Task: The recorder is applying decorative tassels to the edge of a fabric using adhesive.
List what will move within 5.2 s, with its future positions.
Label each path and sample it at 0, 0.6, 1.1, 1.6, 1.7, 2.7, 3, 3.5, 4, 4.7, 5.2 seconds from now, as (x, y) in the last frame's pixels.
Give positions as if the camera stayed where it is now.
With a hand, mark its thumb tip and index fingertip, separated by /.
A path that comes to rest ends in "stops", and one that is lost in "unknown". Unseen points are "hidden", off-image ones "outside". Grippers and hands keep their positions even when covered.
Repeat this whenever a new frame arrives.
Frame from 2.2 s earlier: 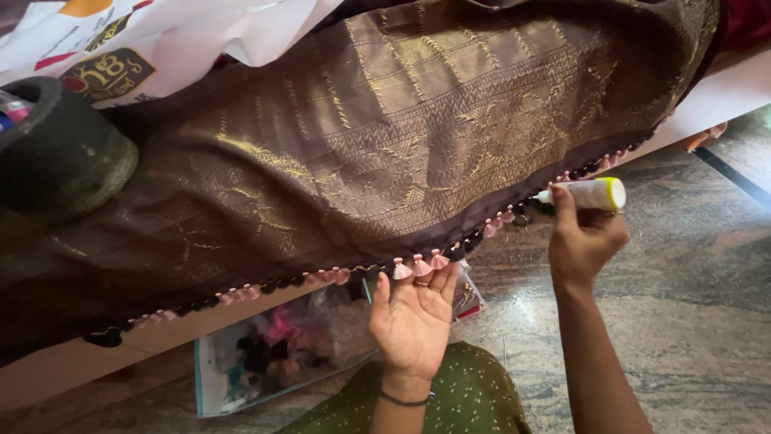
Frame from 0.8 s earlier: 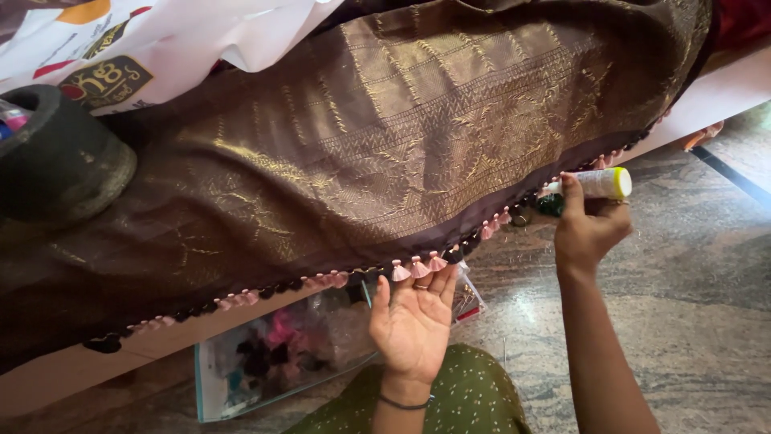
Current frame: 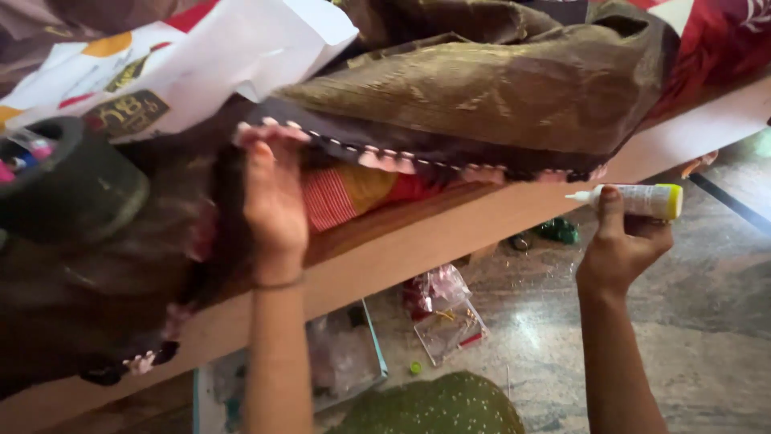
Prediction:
white glue bottle with yellow base: (634, 200) (515, 139) (508, 141) (530, 148) (528, 146) (544, 153) (545, 155) (557, 164) (559, 170) (547, 202) (560, 205)
brown and gold saree with tassels: (349, 111) (314, 102) (317, 99) (310, 97) stops
left hand: (260, 158)/(269, 142) (229, 135)/(242, 109) (228, 133)/(242, 111) (225, 133)/(238, 108) (225, 134)/(239, 108) (222, 135)/(239, 110) (222, 136)/(238, 110) (220, 134)/(235, 109) (220, 135)/(236, 110) (217, 137)/(232, 110) (217, 136)/(230, 108)
right hand: (610, 187)/(623, 187) (495, 138)/(496, 135) (482, 143)/(485, 141) (507, 146)/(513, 148) (504, 146)/(509, 147) (518, 153)/(526, 157) (521, 153)/(530, 155) (532, 162)/(544, 165) (535, 165)/(546, 166) (520, 192)/(541, 183) (534, 194)/(555, 189)

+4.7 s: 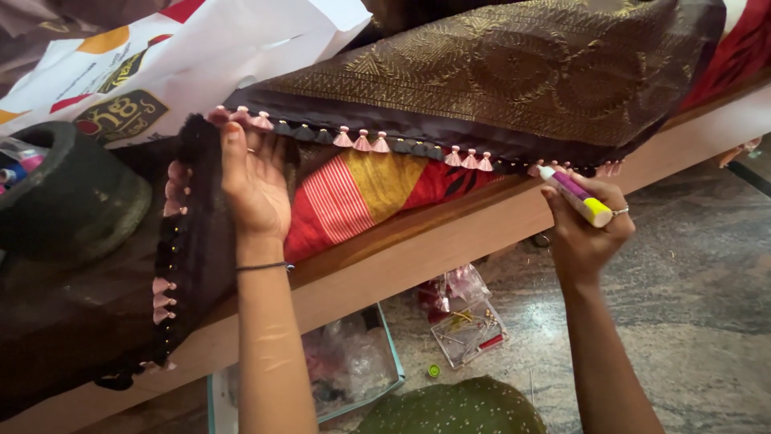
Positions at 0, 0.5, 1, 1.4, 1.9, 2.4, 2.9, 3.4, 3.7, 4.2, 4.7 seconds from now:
white glue bottle with yellow base: (577, 197) (590, 199) (600, 203) (599, 204) (612, 207) (629, 208) (624, 201) (633, 197) (648, 201) stops
right hand: (547, 187)/(570, 177) (561, 188)/(584, 183) (574, 191)/(599, 190) (574, 193)/(596, 191) (588, 193)/(605, 193) (607, 192)/(620, 193) (603, 187)/(619, 189) (611, 184)/(628, 186) (624, 184)/(641, 189) stops

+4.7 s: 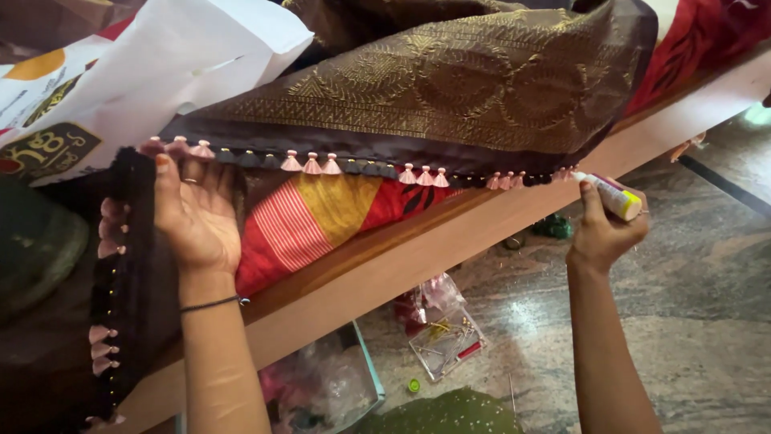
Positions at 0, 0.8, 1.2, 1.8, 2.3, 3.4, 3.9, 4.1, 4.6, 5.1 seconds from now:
white glue bottle with yellow base: (611, 197) (620, 198) (627, 204) (596, 208) (585, 213) (625, 209) (596, 206) (595, 206) (685, 202) (451, 295)
brown and gold saree with tassels: (271, 116) (270, 114) (274, 113) (277, 114) (273, 115) (284, 152) (288, 128) (290, 126) (320, 198) (334, 177)
left hand: (157, 163)/(187, 136) (155, 163)/(183, 133) (158, 163)/(187, 131) (161, 163)/(189, 133) (156, 164)/(185, 136) (296, 247)/(301, 227) (244, 168)/(238, 186) (236, 166)/(235, 198) (450, 320)/(464, 319) (161, 402)/(199, 358)
right hand: (588, 181)/(607, 184) (599, 181)/(615, 186) (608, 188)/(623, 192) (572, 196)/(585, 195) (553, 200)/(571, 193) (596, 200)/(613, 195) (568, 202)/(583, 197) (566, 198)/(579, 194) (673, 207)/(680, 205) (425, 298)/(435, 279)

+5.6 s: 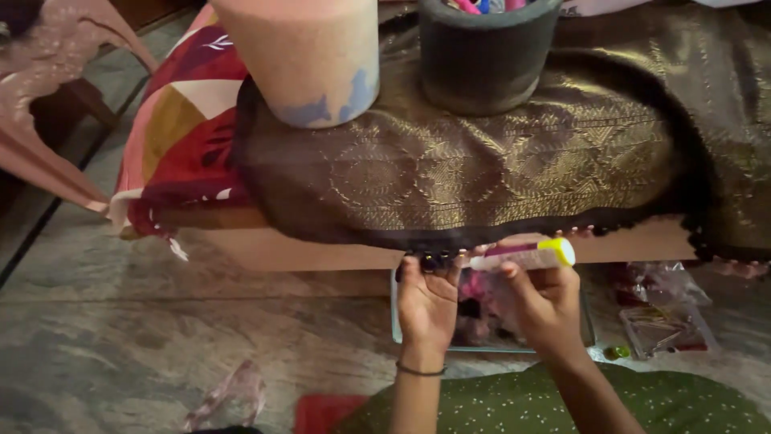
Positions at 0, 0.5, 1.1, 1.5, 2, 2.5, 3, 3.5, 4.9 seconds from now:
white glue bottle with yellow base: (525, 256) (487, 237) (480, 247) (508, 245) (521, 257) (521, 251) (526, 252) (506, 256) (551, 252)
brown and gold saree with tassels: (669, 133) (630, 124) (640, 127) (627, 131) (636, 136) (643, 137) (629, 135) (636, 132) (614, 139)
left hand: (406, 261)/(432, 248) (412, 264)/(425, 251) (420, 263)/(434, 250) (402, 269)/(422, 247) (397, 272)/(432, 261) (408, 274)/(455, 259) (402, 277)/(448, 256) (406, 281)/(449, 259) (432, 276)/(465, 253)
right hand: (504, 264)/(500, 245) (470, 245)/(464, 235) (455, 252)/(453, 243) (490, 249)/(489, 234) (495, 254)/(496, 241) (495, 255)/(492, 243) (500, 256)/(502, 242) (484, 260)/(485, 246) (524, 252)/(517, 249)

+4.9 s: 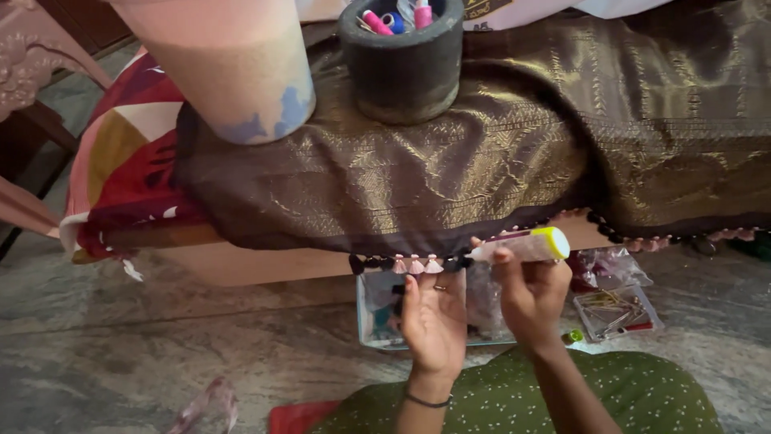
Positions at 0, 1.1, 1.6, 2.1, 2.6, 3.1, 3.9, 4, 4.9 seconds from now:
white glue bottle with yellow base: (523, 247) (535, 252) (544, 253) (550, 255) (546, 255) (545, 249) (561, 245) stops
brown and gold saree with tassels: (576, 133) (571, 138) (572, 138) (573, 138) (565, 138) (568, 133) (568, 135) (564, 139) (559, 141)
left hand: (408, 279)/(440, 253) (420, 274)/(457, 260) (422, 274)/(460, 261) (423, 274)/(462, 262) (432, 277)/(476, 268) (446, 272)/(473, 270) (479, 279)/(486, 279) (483, 281)/(487, 278) (482, 285)/(483, 283)
right hand: (497, 249)/(491, 246) (513, 256)/(504, 249) (519, 255)/(514, 245) (527, 258)/(521, 246) (521, 256)/(517, 248) (521, 254)/(519, 241) (548, 249)/(536, 243) (554, 247)/(538, 246) (542, 252)/(535, 244)

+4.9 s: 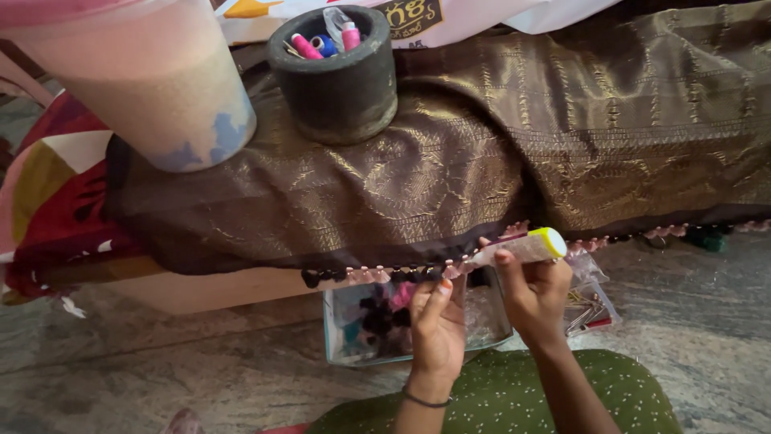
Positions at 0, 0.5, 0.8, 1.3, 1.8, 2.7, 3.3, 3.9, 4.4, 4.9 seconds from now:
white glue bottle with yellow base: (520, 250) (527, 243) (521, 245) (542, 242) (564, 249) (570, 249) (581, 258) (592, 259) (631, 260) (602, 265)
brown and gold saree with tassels: (512, 145) (504, 145) (506, 142) (506, 141) (495, 146) (497, 139) (492, 150) (494, 153) (487, 155) (487, 151)
left hand: (448, 287)/(449, 286) (436, 276)/(447, 264) (443, 274)/(462, 260) (442, 268)/(461, 260) (445, 259)/(474, 241) (448, 267)/(470, 255) (463, 272)/(501, 276) (459, 273)/(494, 259) (457, 261)/(491, 274) (472, 270)/(521, 268)
right hand: (502, 252)/(496, 245) (506, 248)/(499, 241) (500, 249)/(493, 241) (519, 245)/(514, 237) (545, 249)/(542, 239) (546, 253)/(542, 242) (557, 263)/(553, 252) (569, 259)/(561, 251) (604, 262)/(596, 253) (574, 267)/(570, 255)

